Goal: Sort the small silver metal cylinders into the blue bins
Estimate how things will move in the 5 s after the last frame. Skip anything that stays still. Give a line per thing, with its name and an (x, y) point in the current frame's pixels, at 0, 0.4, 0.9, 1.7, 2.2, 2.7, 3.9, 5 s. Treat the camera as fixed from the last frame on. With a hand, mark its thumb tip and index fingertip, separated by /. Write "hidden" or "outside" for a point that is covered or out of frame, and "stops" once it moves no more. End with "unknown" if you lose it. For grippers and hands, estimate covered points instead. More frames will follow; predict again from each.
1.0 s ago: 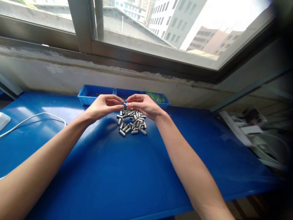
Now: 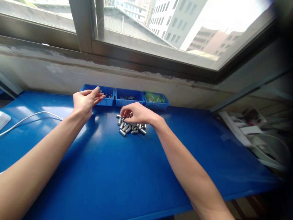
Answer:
small silver metal cylinder: hidden hidden (124, 111) (124, 101) (104, 90) hidden hidden hidden
small silver metal cylinder: hidden hidden hidden hidden hidden (124, 116) (123, 108) (104, 92)
left hand: (102, 87)/(100, 92) (112, 91)/(110, 95) (126, 108)/(124, 108) (128, 106)/(123, 103) (105, 87)/(105, 88) (109, 89)/(112, 94) (122, 99)/(121, 102) (107, 90)/(104, 93)
right hand: (127, 121)/(122, 119) (127, 120)/(123, 121) (125, 113)/(125, 112) (123, 101)/(125, 104) (122, 111)/(124, 112) (127, 116)/(124, 117) (125, 109)/(127, 106) (124, 113)/(125, 110)

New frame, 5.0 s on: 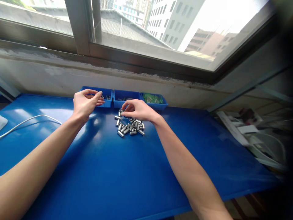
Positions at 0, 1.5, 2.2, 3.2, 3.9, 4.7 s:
small silver metal cylinder: hidden hidden (123, 120) (119, 109) (107, 96) hidden
left hand: (105, 92)/(102, 95) (120, 112)/(119, 112) (119, 118)/(118, 117) (122, 110)/(119, 109) (109, 96)/(107, 95) (121, 108)/(120, 107)
right hand: (122, 115)/(123, 111) (129, 119)/(125, 119) (127, 121)/(124, 120) (119, 112)/(125, 104) (126, 125)/(124, 122) (124, 116)/(124, 114)

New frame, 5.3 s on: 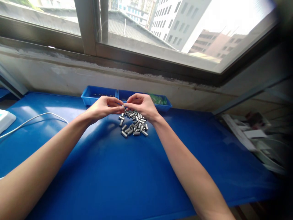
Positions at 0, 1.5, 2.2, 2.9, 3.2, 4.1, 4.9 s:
left hand: (127, 110)/(125, 106) (129, 126)/(126, 122) (128, 126)/(127, 125) (124, 126)/(125, 120) (122, 124)/(123, 117) (123, 118)/(121, 116) (124, 120)/(123, 118)
right hand: (124, 105)/(128, 103) (145, 133)/(136, 120) (138, 128)/(131, 126) (130, 128)/(130, 124) (128, 128)/(127, 124) (128, 118)/(126, 116) (131, 118)/(125, 117)

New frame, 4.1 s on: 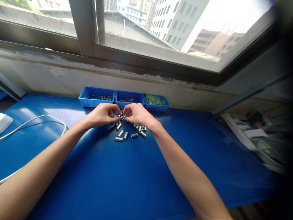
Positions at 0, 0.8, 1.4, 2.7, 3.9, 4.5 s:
small silver metal cylinder: hidden (123, 117) (124, 109) hidden hidden hidden
left hand: (121, 119)/(119, 116) (122, 121)/(121, 119) (125, 113)/(125, 109) (112, 97)/(111, 96) (122, 110)/(123, 109) (121, 111)/(123, 109)
right hand: (127, 119)/(124, 117) (129, 119)/(123, 118) (123, 111)/(125, 106) (130, 123)/(125, 122) (130, 123)/(124, 122) (132, 120)/(126, 120)

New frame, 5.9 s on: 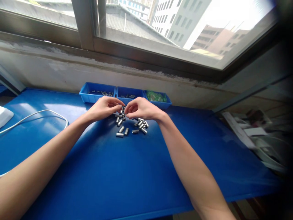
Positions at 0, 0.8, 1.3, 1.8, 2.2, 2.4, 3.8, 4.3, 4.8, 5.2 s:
small silver metal cylinder: (125, 115) (126, 108) (120, 102) hidden hidden hidden hidden hidden hidden hidden
small silver metal cylinder: hidden hidden hidden hidden hidden hidden hidden (127, 112) (126, 108) (106, 91)
left hand: (123, 108)/(125, 107) (128, 111)/(125, 105) (123, 103)/(118, 99) (115, 92)/(113, 92) (119, 96)/(118, 96) (119, 97)/(118, 96) (124, 107)/(124, 106) (124, 107)/(126, 104) (129, 111)/(128, 106) (112, 94)/(109, 91)
right hand: (129, 117)/(126, 116) (125, 107)/(130, 105) (125, 106)/(124, 105) (128, 118)/(123, 115) (127, 119)/(124, 118) (127, 119)/(125, 117) (137, 130)/(133, 126) (128, 113)/(132, 108) (128, 107)/(134, 105) (129, 105)/(132, 105)

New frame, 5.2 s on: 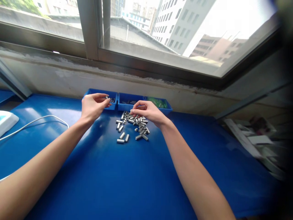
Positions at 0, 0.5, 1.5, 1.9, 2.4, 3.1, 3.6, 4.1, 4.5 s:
small silver metal cylinder: hidden (134, 125) (137, 115) (135, 114) (101, 93) hidden hidden hidden hidden
left hand: (114, 100)/(111, 97) (125, 109)/(124, 108) (138, 120)/(137, 114) (136, 116)/(133, 116) (104, 91)/(101, 92) (126, 112)/(125, 113) (128, 113)/(127, 114) (135, 121)/(137, 114) (136, 118)/(136, 116)
right hand: (130, 112)/(133, 111) (136, 128)/(136, 126) (140, 113)/(142, 112) (139, 113)/(139, 112) (141, 116)/(140, 116) (140, 127)/(138, 127) (139, 121)/(138, 121) (138, 116)/(140, 114) (136, 115)/(140, 112)

